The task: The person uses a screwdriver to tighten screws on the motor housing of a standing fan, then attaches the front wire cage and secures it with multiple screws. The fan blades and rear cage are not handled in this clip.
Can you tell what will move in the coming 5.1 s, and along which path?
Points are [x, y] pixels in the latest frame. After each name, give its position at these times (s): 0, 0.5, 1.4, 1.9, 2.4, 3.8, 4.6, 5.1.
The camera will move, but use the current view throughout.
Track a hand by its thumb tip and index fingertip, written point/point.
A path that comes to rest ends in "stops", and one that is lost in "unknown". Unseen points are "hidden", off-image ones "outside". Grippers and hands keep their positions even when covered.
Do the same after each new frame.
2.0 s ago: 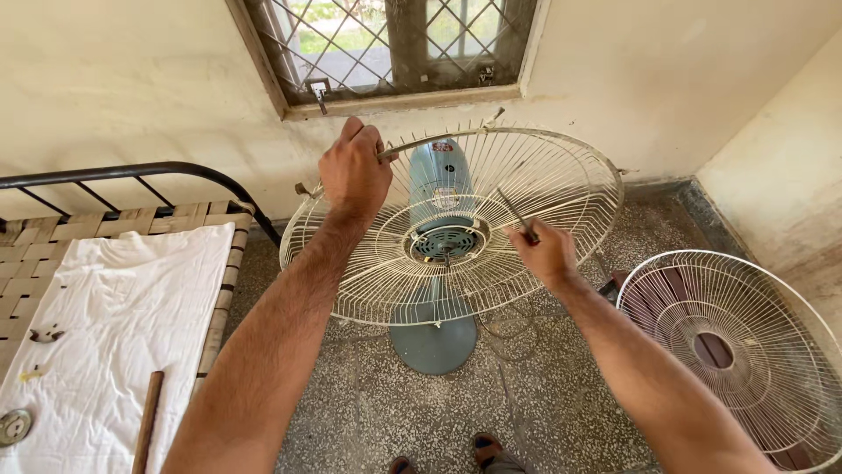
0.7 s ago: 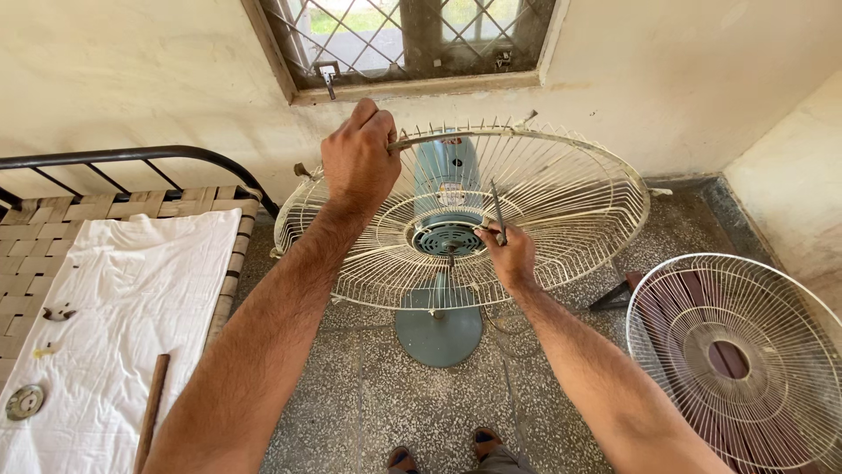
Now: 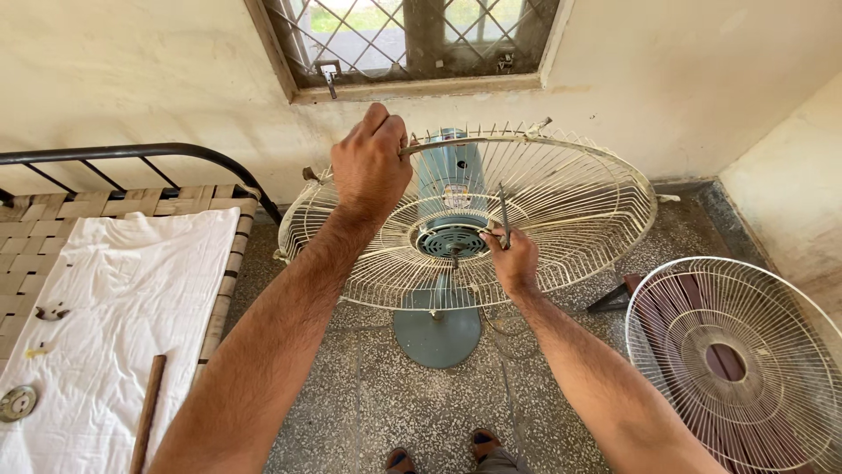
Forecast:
cream wire fan cage with clips: [462, 224] [462, 223] [463, 224] [470, 229] [495, 212] [459, 223] [481, 209] [481, 209]
screwdriver with black and red handle: [505, 226] [496, 232] [482, 226] [508, 228] hidden [490, 245] [402, 278] [185, 418]
left hand: [396, 139]/[394, 144] [394, 141]/[397, 147] [418, 153]/[399, 145] [253, 357]/[230, 354] [279, 346]/[251, 332] [423, 278]/[409, 241] [327, 338]/[297, 305] outside
right hand: [483, 235]/[492, 234] [486, 235]/[491, 227] [489, 232]/[491, 231] [519, 214]/[522, 229] [540, 178]/[531, 197] [494, 245]/[491, 227] [384, 288]/[396, 279] [172, 455]/[178, 440]

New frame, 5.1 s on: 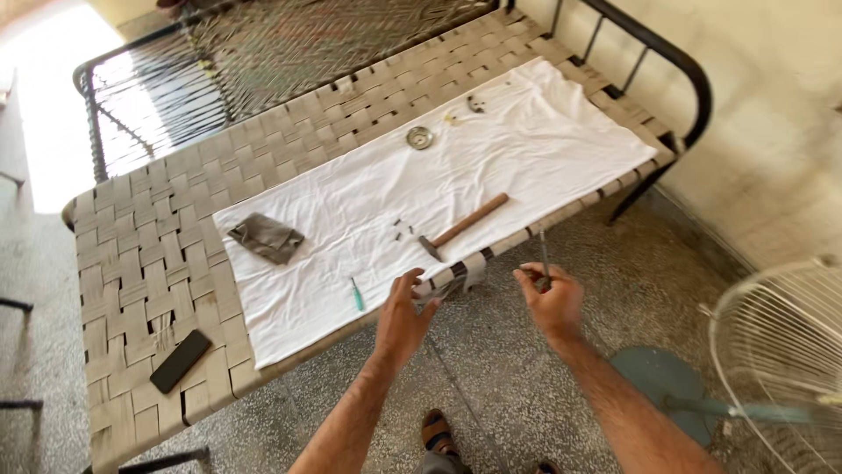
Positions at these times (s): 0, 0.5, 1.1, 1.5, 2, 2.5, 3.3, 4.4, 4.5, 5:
cream wire fan cage with clips: [789, 369] [789, 369] [789, 369] [789, 369] [789, 369] [789, 369] [789, 369] outside stops
screwdriver with black and red handle: [545, 266] [421, 223] [373, 210] [411, 185] [546, 232] [689, 424] outside outside outside outside
small metal screw: [410, 229] [410, 229] [375, 226] [391, 192] [518, 214] [673, 325] outside outside stops
left hand: [438, 302]/[421, 270] [359, 255]/[350, 248] [321, 226]/[317, 224] [366, 198]/[367, 203] [507, 204]/[515, 206] [666, 317]/[683, 321] outside outside outside outside
right hand: [517, 275]/[524, 270] [404, 234]/[409, 231] [370, 222]/[376, 222] [386, 190]/[390, 190] [505, 215]/[518, 217] [648, 443]/[693, 419] outside outside outside outside

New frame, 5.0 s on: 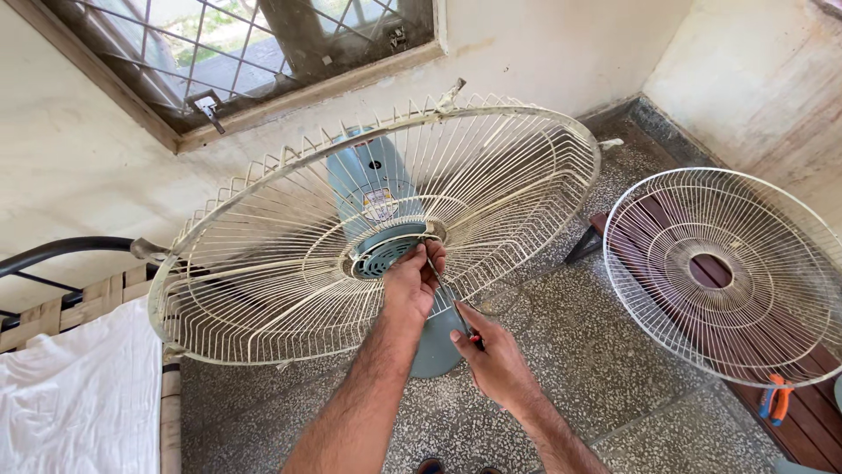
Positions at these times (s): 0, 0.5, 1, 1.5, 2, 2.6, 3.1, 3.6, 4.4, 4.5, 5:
cream wire fan cage with clips: [382, 237] [372, 240] [373, 239] [374, 241] [368, 239] [385, 240] [391, 242] [391, 275] [392, 270] stops
screwdriver with black and red handle: [455, 305] [454, 299] [456, 322] [451, 334] [480, 304] [457, 263] [455, 268] [456, 268] [464, 266] [461, 265] [460, 260]
left hand: [421, 245]/[430, 242] [417, 247]/[422, 244] [416, 244]/[425, 241] [419, 243]/[424, 242] [409, 245]/[416, 246] [422, 247]/[429, 251] [346, 213]/[323, 173] [386, 163]/[364, 158] [380, 135]/[355, 122] [385, 141]/[361, 132] [390, 136]/[369, 125]
right hand: [454, 334]/[459, 302] [450, 325]/[453, 293] [448, 331]/[450, 303] [440, 330]/[443, 307] [443, 301]/[452, 304] [426, 250]/[425, 251] [429, 252]/[430, 250] [429, 253]/[432, 254] [438, 251]/[439, 256] stops

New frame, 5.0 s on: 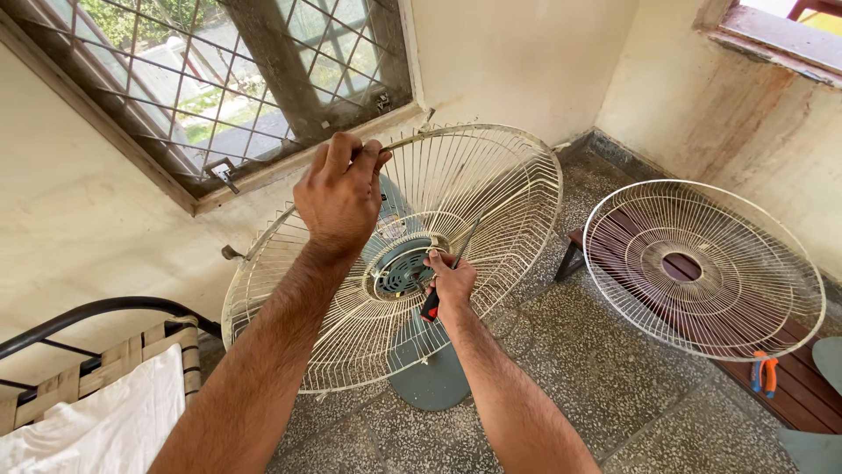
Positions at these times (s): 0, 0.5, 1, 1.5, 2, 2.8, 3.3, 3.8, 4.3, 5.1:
cream wire fan cage with clips: [397, 258] [402, 259] [406, 261] [400, 266] [411, 272] [412, 275] [415, 276] [415, 275] [417, 277] [445, 246]
screwdriver with black and red handle: [454, 265] [453, 262] [454, 267] [450, 274] [455, 272] [452, 273] [453, 273] [454, 271] [454, 272] [338, 366]
left hand: [389, 154]/[374, 149] [385, 165]/[374, 154] [383, 217]/[375, 170] [404, 279]/[401, 290] [406, 274]/[414, 294] [424, 293]/[428, 290] [422, 293]/[428, 287] [421, 292]/[428, 288] [424, 293]/[430, 289] [281, 391]/[293, 378]
right hand: [432, 254]/[433, 260] [430, 257]/[433, 259] [430, 259]/[435, 259] [433, 260]/[432, 268] [436, 263]/[434, 270] [434, 263]/[433, 271] [436, 262]/[435, 271] [434, 262]/[436, 263] [437, 262]/[437, 265] [311, 384]/[320, 388]

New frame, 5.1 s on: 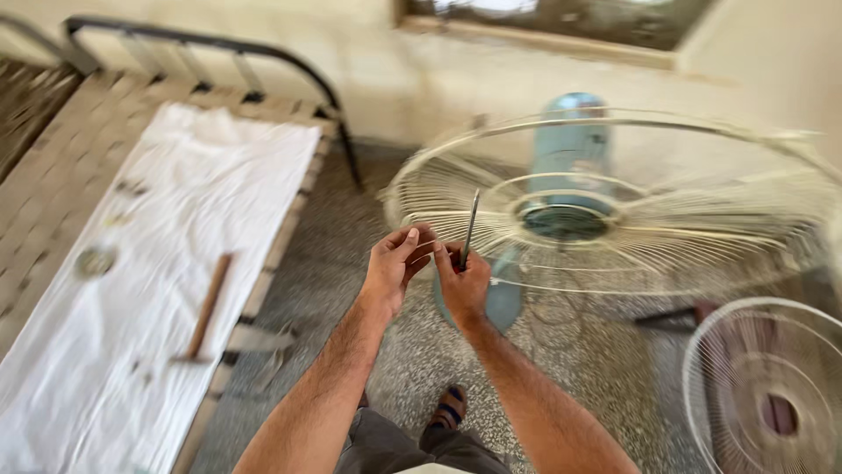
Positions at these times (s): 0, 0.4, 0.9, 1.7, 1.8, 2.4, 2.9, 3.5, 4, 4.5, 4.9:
screwdriver with black and red handle: [466, 250] [263, 302] [150, 362] [103, 380] [101, 372] [303, 280] [574, 299] [598, 244] [585, 246] [587, 243] [584, 236]
small metal screw: [147, 379] [147, 379] [147, 379] [94, 398] [90, 395] [280, 278] [535, 262] [572, 217] [571, 216] [569, 210] [568, 207]
left hand: [413, 233]/[425, 231] [189, 332]/[207, 319] [39, 447]/[58, 430] [44, 435]/[54, 425] [56, 422]/[62, 413] [257, 274]/[266, 272] [507, 242]/[517, 245] [556, 201]/[552, 202] stops
right hand: [438, 247]/[439, 255] [231, 321]/[243, 320] [135, 389]/[141, 381] [82, 407]/[94, 401] [76, 404]/[87, 398] [256, 287]/[265, 279] [532, 270]/[537, 267] [577, 216]/[582, 220] [575, 216]/[578, 218] [574, 212]/[576, 215] [580, 207]/[574, 215]

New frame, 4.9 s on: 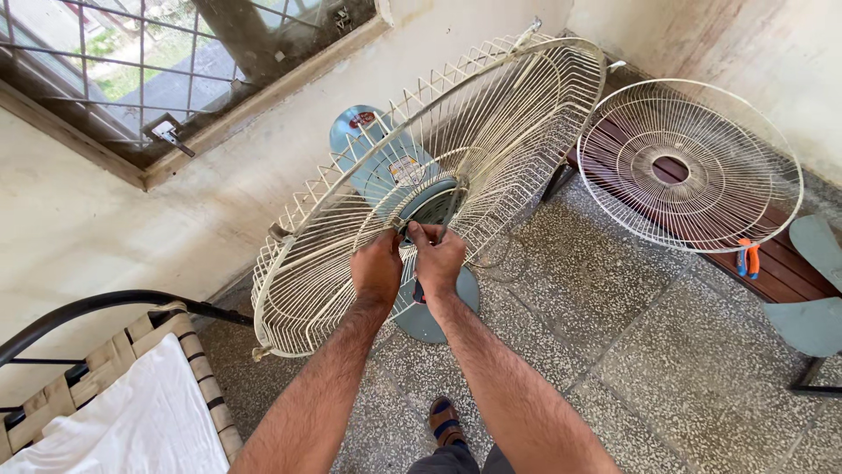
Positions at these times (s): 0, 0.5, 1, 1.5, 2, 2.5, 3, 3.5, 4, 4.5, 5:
cream wire fan cage with clips: [428, 200] [430, 200] [427, 198] [429, 199] [437, 205] [423, 222] stops
screwdriver with black and red handle: [439, 240] [438, 234] [431, 226] [432, 230] [482, 252] [482, 292] outside outside outside outside outside
left hand: [398, 238]/[396, 241] [398, 238]/[397, 239] [396, 238]/[397, 238] [398, 237]/[398, 242] [406, 242]/[405, 243] [394, 317]/[374, 304] outside outside outside outside outside
right hand: [414, 225]/[417, 232] [413, 227]/[416, 230] [417, 216]/[408, 233] [415, 227]/[412, 236] [453, 255]/[459, 256] [451, 302]/[456, 302] outside outside outside outside outside

